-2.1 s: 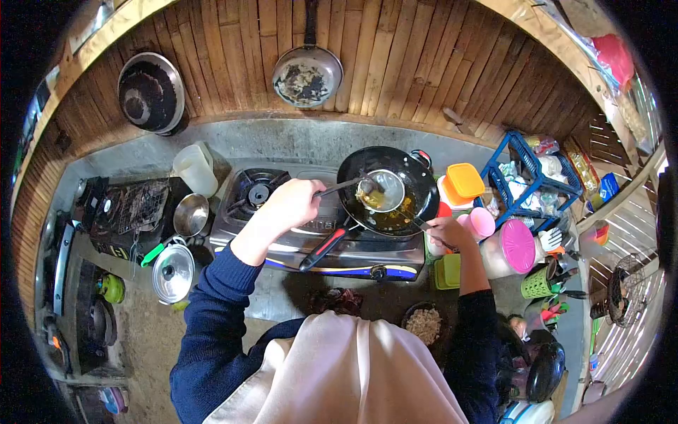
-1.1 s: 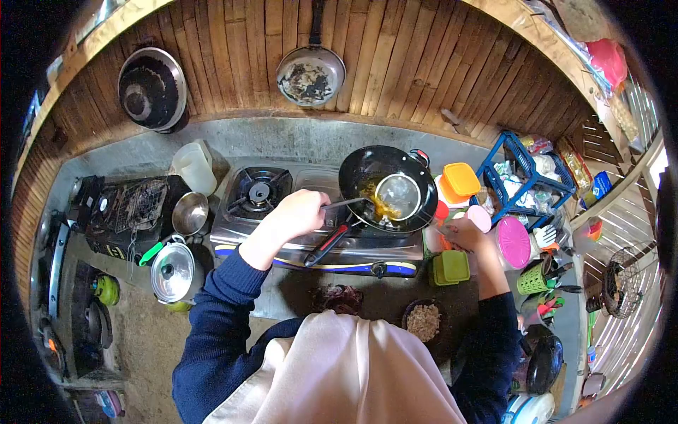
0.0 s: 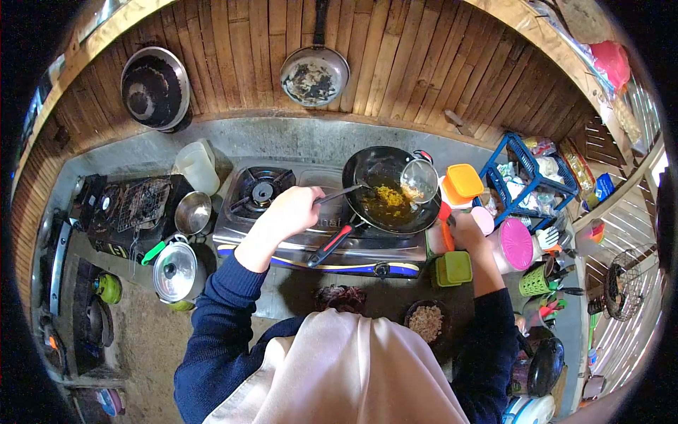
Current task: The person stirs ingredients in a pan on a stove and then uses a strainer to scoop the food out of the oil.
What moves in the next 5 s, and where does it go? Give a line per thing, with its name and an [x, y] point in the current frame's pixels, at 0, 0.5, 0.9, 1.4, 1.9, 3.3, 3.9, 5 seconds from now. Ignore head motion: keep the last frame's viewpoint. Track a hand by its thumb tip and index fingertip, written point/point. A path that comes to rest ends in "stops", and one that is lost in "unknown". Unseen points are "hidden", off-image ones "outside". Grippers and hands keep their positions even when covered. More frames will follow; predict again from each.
metal mesh strainer: [420, 181] [380, 199] [385, 189] [416, 178] [396, 185] [389, 202] [413, 179] [394, 181]
right hand: [450, 223]/[452, 220] [425, 240]/[426, 240] [431, 233]/[430, 236] [445, 223]/[448, 226] [432, 230]/[433, 225] [442, 243]/[440, 234] [444, 225]/[449, 226] [431, 234]/[431, 233]

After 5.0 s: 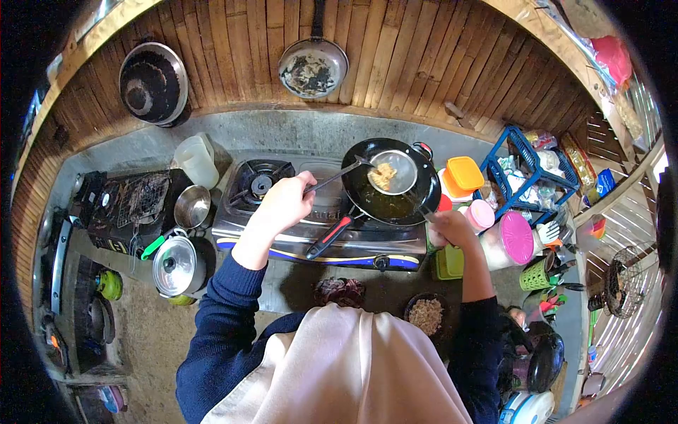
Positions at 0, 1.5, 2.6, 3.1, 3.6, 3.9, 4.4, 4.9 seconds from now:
metal mesh strainer: [393, 173] [415, 163] [410, 169] [390, 182] [380, 179] [412, 167] [378, 180] [403, 170]
right hand: [431, 227]/[431, 225] [446, 213]/[445, 207] [442, 216]/[445, 220] [425, 234]/[426, 226] [426, 230]/[424, 228] [440, 216]/[443, 215] [420, 232]/[421, 226] [442, 225]/[441, 219]

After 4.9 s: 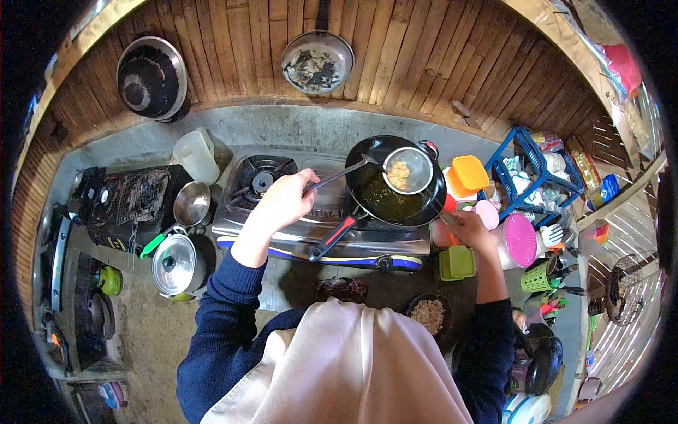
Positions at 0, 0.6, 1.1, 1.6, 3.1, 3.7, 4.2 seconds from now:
metal mesh strainer: [409, 171] [397, 192] [397, 175] [421, 173] [398, 194] [411, 176] [416, 181]

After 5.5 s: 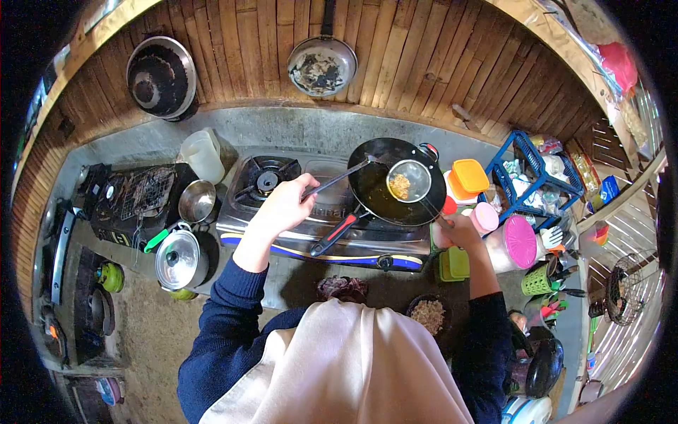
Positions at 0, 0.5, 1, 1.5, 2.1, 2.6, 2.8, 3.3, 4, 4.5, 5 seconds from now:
metal spatula with dark handle: [340, 176] [340, 175] [349, 170] [380, 186] [367, 187] [364, 187] [370, 165] [367, 155] [361, 183] stops
metal mesh strainer: [409, 181] [379, 190] [413, 169] [421, 176] [418, 176] [418, 177] [427, 152] [425, 140] [413, 175] stops
left hand: [314, 198]/[315, 187] [314, 196]/[314, 187] [328, 198]/[327, 187] [342, 213]/[351, 195] [325, 213]/[339, 195] [321, 208]/[338, 192] [324, 196]/[339, 178] [321, 189]/[336, 170] [316, 205]/[333, 188] [317, 205]/[332, 189] [313, 207]/[328, 192]
right hand: [440, 224]/[444, 229] [431, 237]/[427, 232] [443, 238]/[443, 229] [443, 243]/[446, 234] [447, 242]/[448, 232] [450, 241]/[451, 229] [458, 229]/[457, 218] [456, 223]/[455, 212] [447, 237]/[448, 225] [443, 239]/[445, 226] [438, 239]/[441, 227]

